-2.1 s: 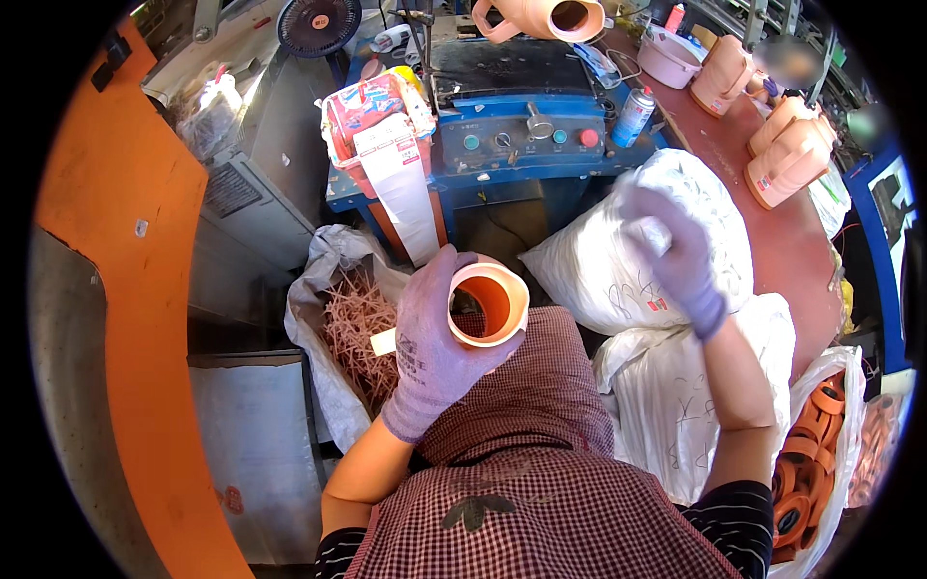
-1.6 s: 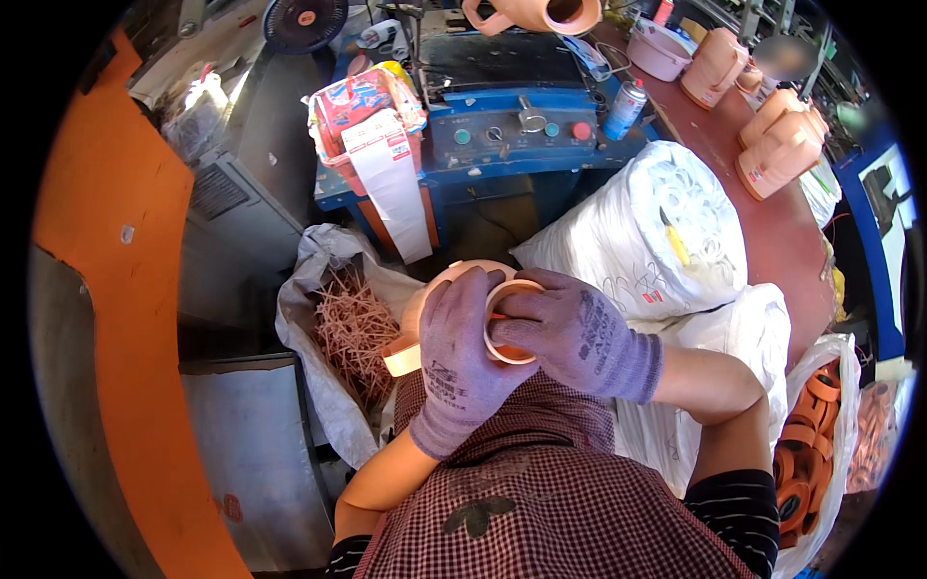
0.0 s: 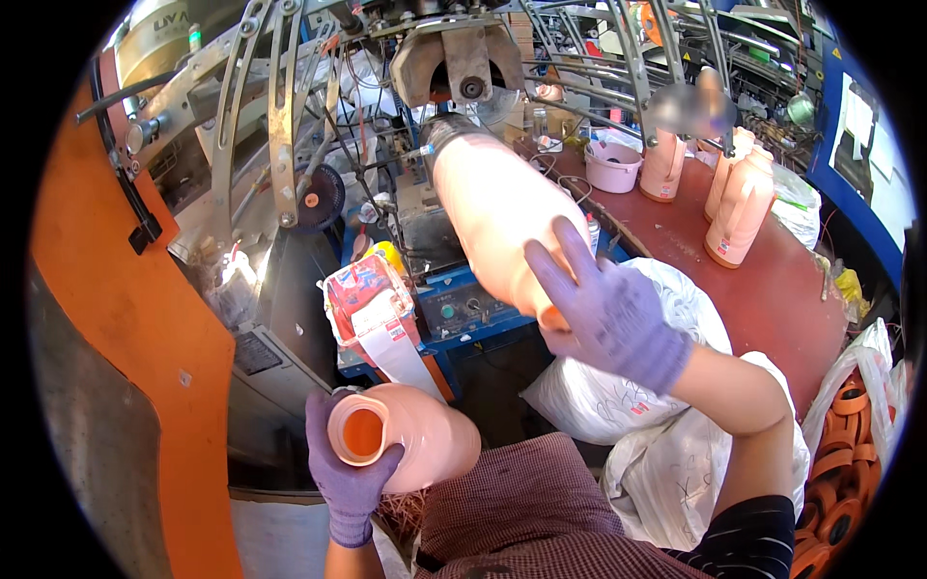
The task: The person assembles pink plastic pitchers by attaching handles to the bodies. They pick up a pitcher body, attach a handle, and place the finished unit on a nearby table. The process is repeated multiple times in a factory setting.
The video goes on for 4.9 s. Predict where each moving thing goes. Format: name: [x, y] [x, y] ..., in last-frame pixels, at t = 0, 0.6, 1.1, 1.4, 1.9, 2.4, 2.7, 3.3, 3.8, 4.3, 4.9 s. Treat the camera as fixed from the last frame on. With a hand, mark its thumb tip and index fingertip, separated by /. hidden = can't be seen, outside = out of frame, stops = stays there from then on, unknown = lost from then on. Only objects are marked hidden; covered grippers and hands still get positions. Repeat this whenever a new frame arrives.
pink plastic pitcher body: [410, 439] [476, 207] [462, 159] [466, 162] [475, 155] [466, 162] [465, 158] [464, 158] [475, 155] stops
pink plastic pitcher body: [507, 220] [595, 459] [614, 454] [607, 458] [601, 452] [603, 452] [612, 455] [606, 448] [660, 322] stops
left hand: [388, 451]/[311, 393] [498, 269]/[433, 235] [478, 209]/[495, 179] [478, 208]/[501, 181] [468, 210]/[498, 184] [469, 205]/[491, 183] [485, 199]/[510, 178] [483, 200]/[512, 179] [474, 203]/[502, 179] [462, 222]/[485, 198] [468, 227]/[489, 202]
right hand: [557, 322]/[539, 254] [608, 446]/[614, 396] [630, 437]/[634, 389] [630, 440]/[632, 387] [617, 433]/[621, 378] [621, 434]/[632, 377] [632, 434]/[646, 370] [639, 411]/[652, 356] [748, 308]/[757, 318] [638, 144]/[633, 135] [601, 129]/[600, 117]

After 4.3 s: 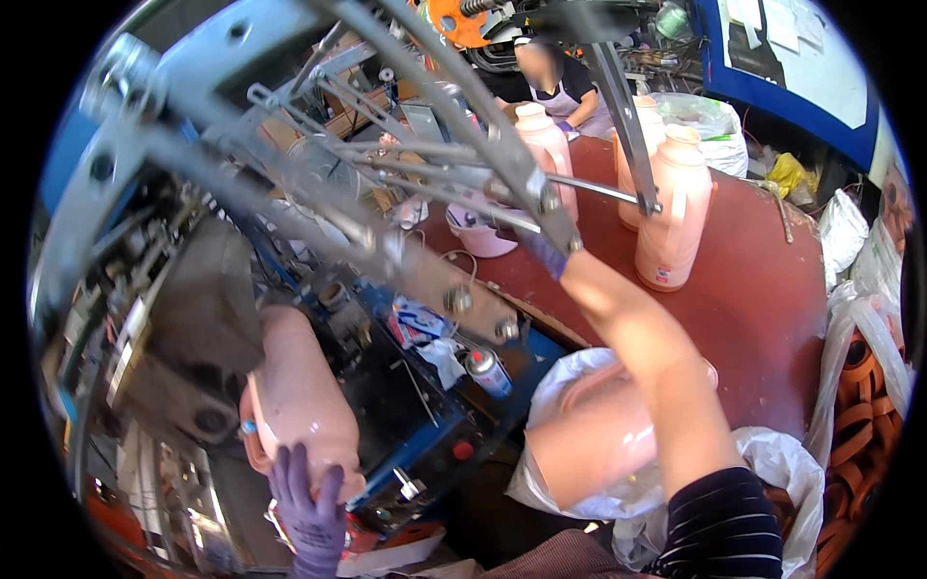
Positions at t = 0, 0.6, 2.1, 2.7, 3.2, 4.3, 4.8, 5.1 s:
pink plastic pitcher body: [301, 402] [300, 406] [309, 445] [324, 499] [330, 493] [319, 469] [308, 451] [303, 398]
left hand: [329, 493]/[330, 472] [337, 501]/[336, 476] [356, 509]/[333, 487] [356, 523]/[338, 494] [354, 519]/[336, 489] [364, 517]/[325, 488] [354, 516]/[330, 488] [354, 513]/[335, 488]
right hand: [497, 214]/[486, 201] [445, 202]/[439, 185] [485, 14]/[484, 11] [463, 2]/outside [524, 127]/[515, 128] [500, 212]/[488, 222] [499, 209]/[487, 222] [498, 236]/[487, 248]

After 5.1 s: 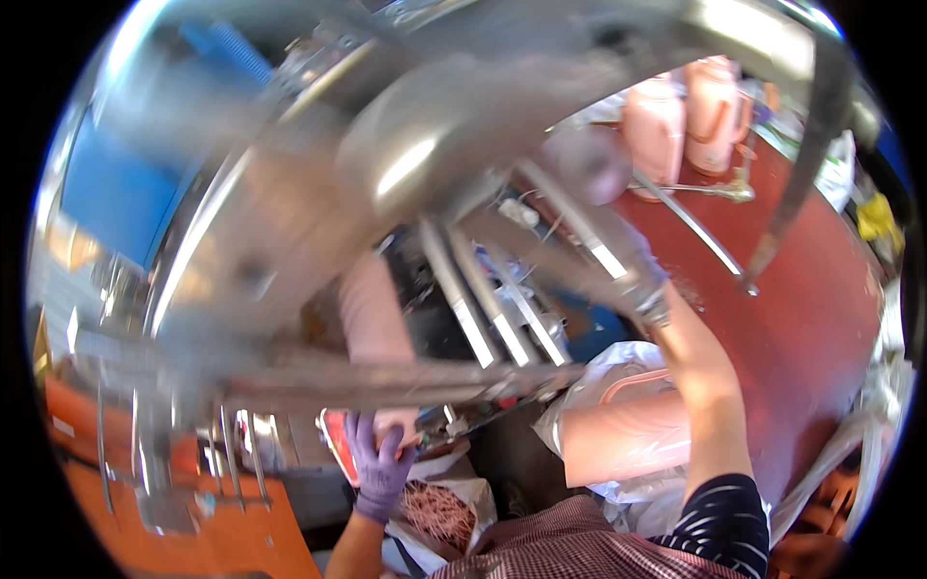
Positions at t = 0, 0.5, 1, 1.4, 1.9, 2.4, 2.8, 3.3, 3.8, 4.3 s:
pink plastic pitcher body: [377, 340] [364, 371] [364, 348] [363, 355] [365, 359] [372, 357] stops
pink plastic pitcher body: [634, 434] [634, 434] [634, 434] [634, 434] [635, 432] [629, 384] outside [511, 556] [478, 517] [475, 532]
round orange plastic base cap: hidden hidden hidden hidden hidden hidden hidden hidden [808, 511] [465, 534]
left hand: [406, 448]/[395, 432] [400, 430]/[402, 416] [403, 405]/[405, 388] [402, 416]/[408, 399] [387, 410]/[395, 392] [476, 554]/[467, 547] outside outside/[445, 548] [401, 546]/[406, 530] outside/[430, 561]
right hand: [601, 211]/[586, 217] [611, 308]/[602, 310] [585, 526]/[581, 512] [580, 534]/[576, 523] [687, 476]/[690, 463] [738, 392]/[729, 385] outside [804, 526]/[820, 516] [813, 509]/[830, 488] [482, 552]/[475, 525]

